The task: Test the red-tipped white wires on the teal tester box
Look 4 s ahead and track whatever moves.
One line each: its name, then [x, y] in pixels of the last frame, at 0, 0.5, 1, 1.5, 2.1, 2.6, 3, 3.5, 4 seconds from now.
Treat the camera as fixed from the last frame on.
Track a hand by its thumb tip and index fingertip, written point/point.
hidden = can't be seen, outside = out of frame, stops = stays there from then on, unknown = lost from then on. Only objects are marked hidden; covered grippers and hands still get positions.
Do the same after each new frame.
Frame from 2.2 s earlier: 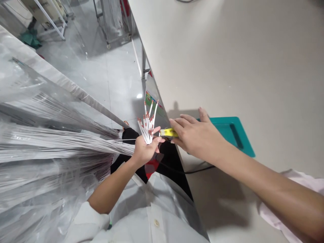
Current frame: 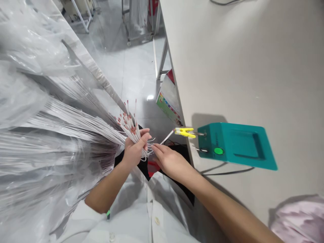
bundle of red-tipped white wires: [134, 135] [115, 130] [154, 145] [131, 138] [146, 141] [147, 141] [143, 141] stops
left hand: [149, 134]/[149, 130] [127, 122]/[128, 120] [165, 153]/[162, 159] [144, 132]/[146, 131] [160, 144]/[162, 145] [160, 145]/[160, 147] [157, 143]/[158, 144] [159, 145]/[160, 150] [157, 144]/[158, 147]
right hand: [157, 156]/[152, 149] [167, 153]/[159, 147] [162, 144]/[160, 150] [161, 146]/[158, 148] [165, 143]/[160, 141] [164, 144]/[161, 146] [164, 142]/[160, 141] [163, 142]/[159, 145] [161, 143]/[159, 146]

